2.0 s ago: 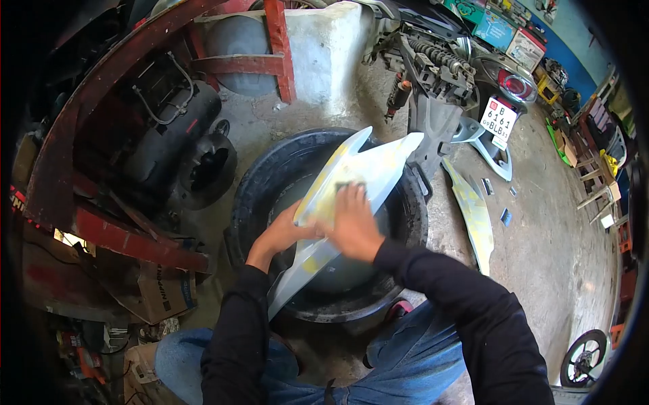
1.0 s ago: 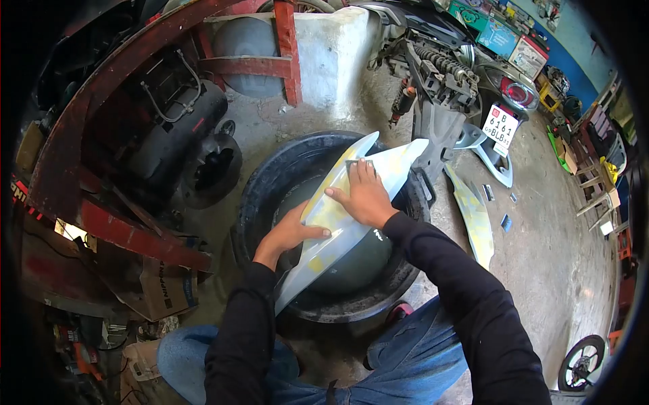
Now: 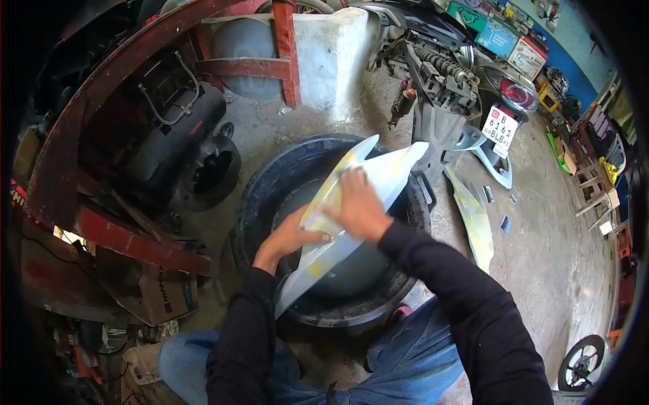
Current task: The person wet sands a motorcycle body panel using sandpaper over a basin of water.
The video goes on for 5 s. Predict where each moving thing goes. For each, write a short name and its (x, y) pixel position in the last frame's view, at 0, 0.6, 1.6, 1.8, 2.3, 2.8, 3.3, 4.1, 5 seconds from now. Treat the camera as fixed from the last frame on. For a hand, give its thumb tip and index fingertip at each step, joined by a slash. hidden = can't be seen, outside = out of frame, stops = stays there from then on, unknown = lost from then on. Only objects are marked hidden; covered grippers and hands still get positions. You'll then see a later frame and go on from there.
small gray piece of sandpaper: (352, 175) (357, 164) (340, 187) (342, 184) (351, 175) (355, 167) (358, 168) (353, 176) (335, 204)
right hand: (318, 212)/(345, 173) (323, 194)/(353, 156) (308, 227)/(337, 184) (308, 221)/(338, 182) (314, 209)/(344, 172) (318, 195)/(350, 160) (326, 197)/(355, 162) (328, 220)/(347, 174) (324, 253)/(332, 206)

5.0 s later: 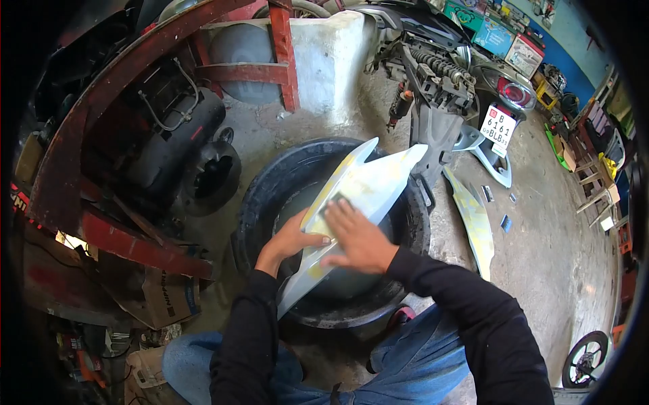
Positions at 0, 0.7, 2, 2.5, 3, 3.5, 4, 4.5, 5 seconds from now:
small gray piece of sandpaper: (334, 207) (358, 176) (354, 203) (349, 200) (370, 177) (366, 174) (356, 186) (341, 200) (333, 200)
right hand: (324, 255)/(331, 209) (339, 210)/(355, 169) (330, 248)/(351, 203) (316, 241)/(344, 199) (332, 194)/(367, 170) (330, 196)/(362, 168) (322, 219)/(352, 182) (317, 232)/(342, 190) (326, 255)/(331, 203)

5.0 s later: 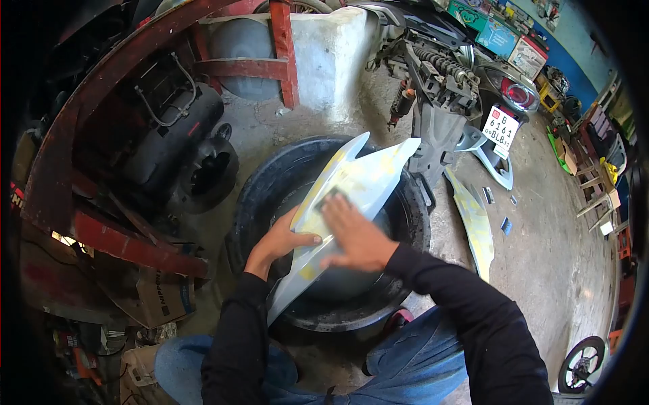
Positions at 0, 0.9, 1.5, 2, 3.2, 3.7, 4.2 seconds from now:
white and yellow motorcycle body panel: (333, 214) (332, 214) (333, 216) (333, 215) (334, 216) (315, 198) (302, 197)
small gray piece of sandpaper: (331, 200) (329, 198) (347, 180) (338, 186) (347, 189) (355, 189) (351, 206)
left hand: (319, 239)/(316, 206) (317, 247)/(319, 204) (319, 249)/(319, 208) (318, 247)/(318, 206) (317, 213)/(315, 207) (299, 194)/(290, 184) (296, 197)/(277, 178)
right hand: (322, 257)/(328, 203) (316, 252)/(324, 200) (323, 225)/(342, 178) (317, 236)/(330, 192) (361, 206)/(347, 183) (360, 192)/(356, 184) (352, 204)/(348, 201)

